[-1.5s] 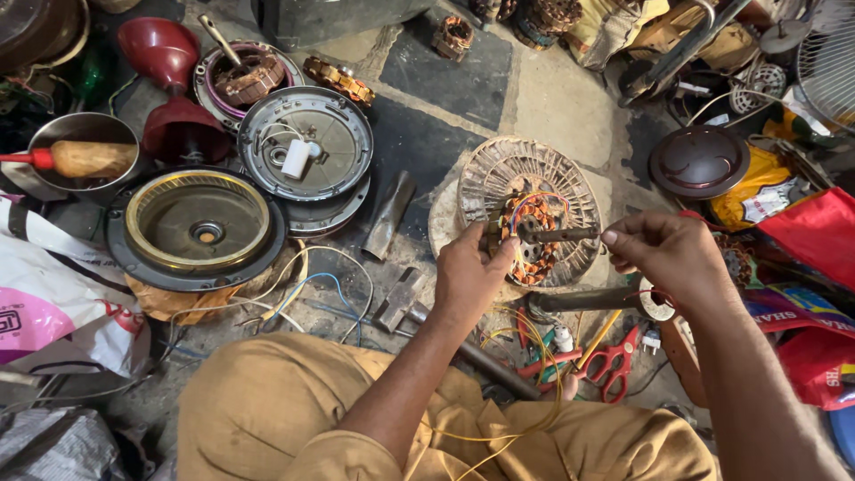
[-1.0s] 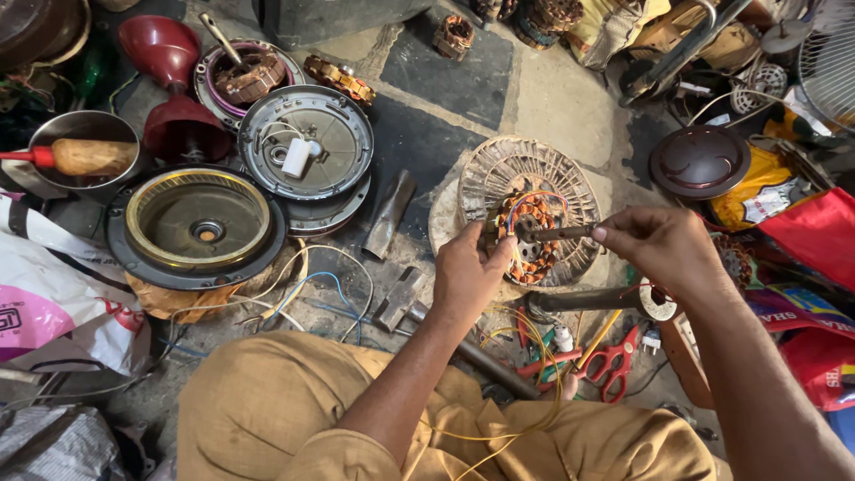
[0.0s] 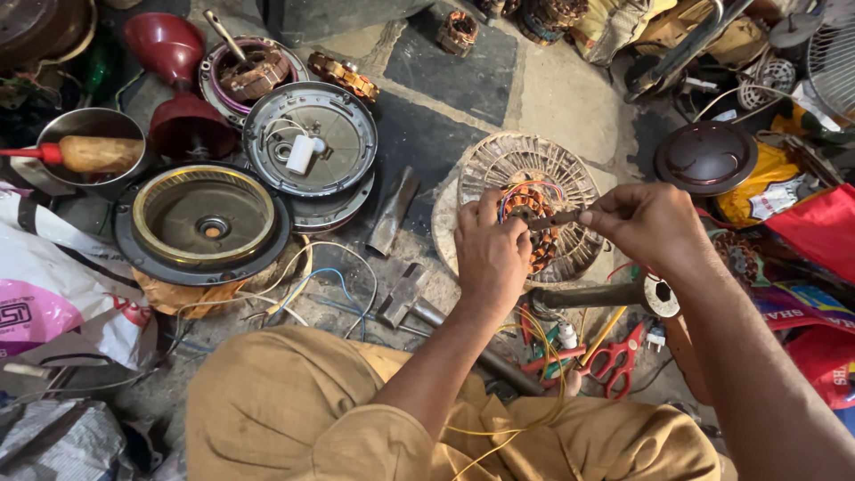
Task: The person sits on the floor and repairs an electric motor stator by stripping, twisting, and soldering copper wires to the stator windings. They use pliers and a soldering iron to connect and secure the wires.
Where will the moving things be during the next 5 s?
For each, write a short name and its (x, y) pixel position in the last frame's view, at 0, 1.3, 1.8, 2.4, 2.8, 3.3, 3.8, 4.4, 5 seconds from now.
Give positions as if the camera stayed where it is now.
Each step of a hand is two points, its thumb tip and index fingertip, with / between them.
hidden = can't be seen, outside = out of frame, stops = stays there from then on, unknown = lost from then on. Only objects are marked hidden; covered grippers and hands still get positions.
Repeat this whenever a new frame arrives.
copper-wound motor stator with shaft: (526, 224) (529, 223) (520, 221) (531, 226) (531, 226) (531, 226) (531, 226) (527, 228) (546, 235)
thin red wire: hidden (605, 208) (629, 228) (554, 284) (555, 278) (568, 272) (549, 228) (620, 233) (625, 258)
left hand: (526, 239)/(520, 234) (511, 239)/(507, 212) (504, 232)/(482, 182) (530, 266)/(533, 258) (531, 272)/(529, 264) (554, 275)/(549, 255) (492, 211)/(493, 213) (510, 234)/(486, 213) (535, 247)/(506, 210)
right hand: (586, 221)/(600, 215) (636, 213)/(636, 199) (648, 256)/(652, 249) (579, 297)/(581, 289) (571, 284)/(568, 288) (589, 279)/(578, 289) (593, 261)/(593, 256) (644, 248)/(641, 250) (651, 269)/(648, 271)

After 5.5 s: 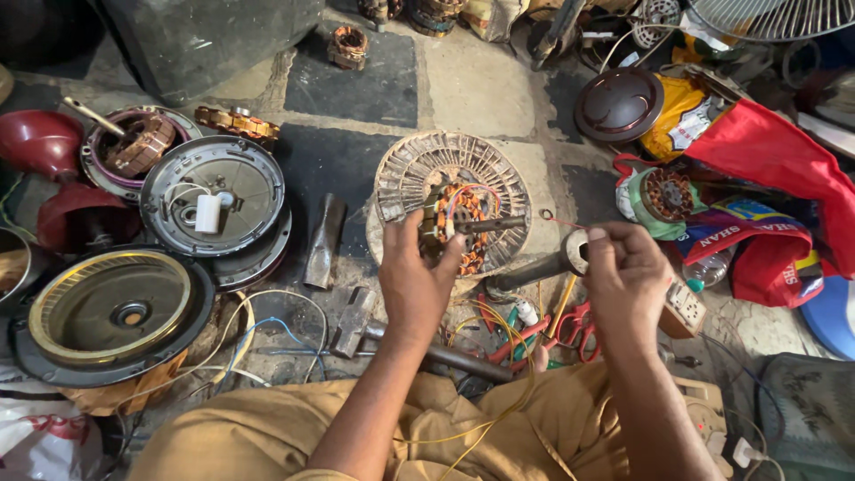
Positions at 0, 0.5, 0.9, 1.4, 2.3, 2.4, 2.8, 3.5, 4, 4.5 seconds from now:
copper-wound motor stator with shaft: (457, 227) (439, 221) (439, 221) (460, 223) (459, 223) (459, 223) (456, 223) stops
thin red wire: (574, 227) (474, 227) (461, 247) (568, 219) (564, 219) (564, 221) (559, 222) (561, 226) (528, 245) (526, 242)
left hand: (457, 241)/(421, 215) (451, 238)/(441, 223) (449, 242)/(448, 239) (467, 247)/(449, 212) (469, 249)/(450, 212) (469, 252)/(451, 214) (459, 249)/(440, 212) (439, 247)/(424, 221) (427, 247)/(415, 221) (432, 246)/(419, 223)
right hand: (592, 232)/(589, 234) (489, 230)/(489, 232) (474, 260)/(477, 255) (581, 238)/(586, 239) (578, 234)/(586, 236) (576, 235)/(584, 237) (574, 234)/(580, 230) (578, 244)/(582, 242) (545, 261)/(550, 261) (544, 258)/(547, 254)

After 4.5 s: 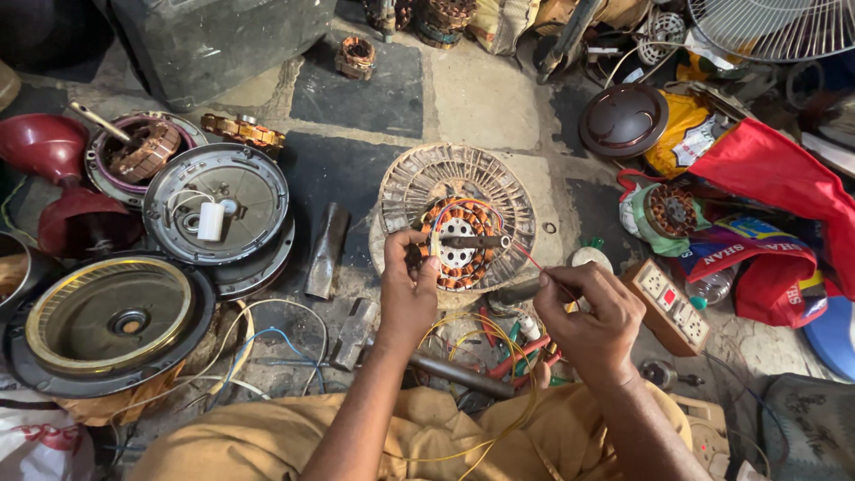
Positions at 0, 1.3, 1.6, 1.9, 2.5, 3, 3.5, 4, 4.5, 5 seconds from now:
copper-wound motor stator with shaft: (457, 243) (455, 242) (456, 243) (456, 243) (465, 243) (474, 243) (482, 243) stops
thin red wire: (530, 259) (530, 255) (526, 257) (523, 263) (535, 257) (544, 260) (554, 264) (562, 268) stops
left hand: (434, 260)/(422, 237) (433, 259)/(421, 239) (432, 260)/(420, 240) (434, 260)/(422, 242) (444, 261)/(432, 244) (461, 266)/(449, 246) (468, 265)/(455, 246) (476, 269)/(463, 250) stops
right hand: (548, 276)/(551, 272) (551, 274)/(554, 270) (544, 274)/(545, 271) (540, 280)/(542, 279) (544, 264)/(550, 257) (548, 268)/(556, 258) (567, 273)/(568, 262) stops

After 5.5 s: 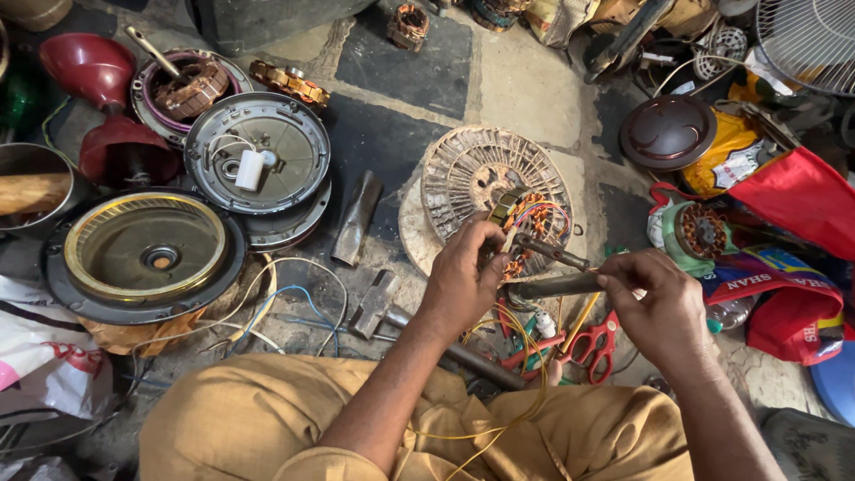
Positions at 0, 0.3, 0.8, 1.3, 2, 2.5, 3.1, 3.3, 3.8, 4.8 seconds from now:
left hand: (504, 257)/(500, 238) (504, 257)/(500, 240) (503, 258)/(498, 240) (503, 258)/(496, 240) (500, 257)/(494, 238) (502, 256)/(495, 239) (504, 257)/(495, 240) (504, 258)/(497, 241) (502, 257)/(497, 239) (503, 249)/(510, 224)
right hand: (603, 279)/(609, 267) (598, 282)/(602, 271) (598, 280)/(599, 270) (597, 276)/(601, 266) (602, 276)/(602, 265) (602, 273)/(604, 261) (601, 274)/(603, 262) (599, 271)/(601, 259) (595, 273)/(599, 261) (573, 268)/(576, 252)

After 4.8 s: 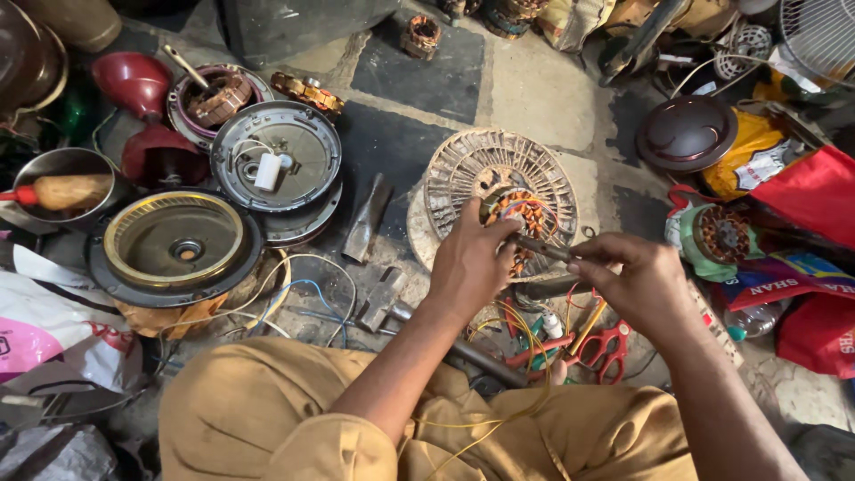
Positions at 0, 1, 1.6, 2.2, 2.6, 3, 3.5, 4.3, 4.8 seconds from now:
copper-wound motor stator with shaft: (516, 230) (505, 227) (508, 236) (479, 237) (459, 223) (448, 223) (449, 219) (458, 220) (458, 220)
thin red wire: (577, 261) (547, 229) (505, 195) (449, 149) stops
left hand: (508, 249)/(515, 224) (495, 233)/(486, 217) (516, 223)/(516, 194) (499, 201)/(487, 184) (473, 182)/(463, 173) (460, 180)/(447, 169) (456, 183)/(444, 176) (503, 350)/(510, 341) (528, 373)/(511, 350)
right hand: (578, 268)/(581, 252) (549, 236)/(550, 221) (522, 222)/(522, 196) (594, 354)/(580, 330) (507, 345)/(502, 336) (507, 354)/(508, 334) (518, 358)/(517, 338) (532, 346)/(525, 327) (532, 347)/(524, 332)

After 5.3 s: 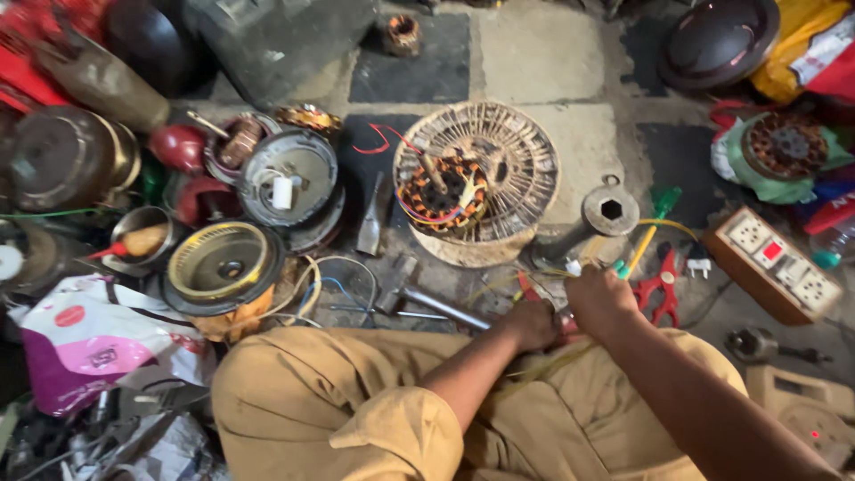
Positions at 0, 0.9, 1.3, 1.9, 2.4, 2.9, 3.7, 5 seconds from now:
green-handled needle-nose pliers: hidden (524, 318) (522, 354) (519, 216) (508, 207) (506, 207) (512, 197) (527, 213)
left hand: (575, 330)/(554, 327) (424, 217)/(419, 216) (397, 162)/(397, 164) (408, 158)/(405, 165) (409, 158)/(408, 166) (411, 159)/(410, 166) (414, 161)/(415, 166) (427, 172)/(418, 166)
right hand: (576, 294)/(574, 287) (506, 364)/(512, 312) (527, 403)/(529, 383) (575, 253)/(553, 226) (563, 237)/(541, 219) (563, 227)/(533, 212) (570, 214)/(541, 197) (597, 241)/(571, 224)

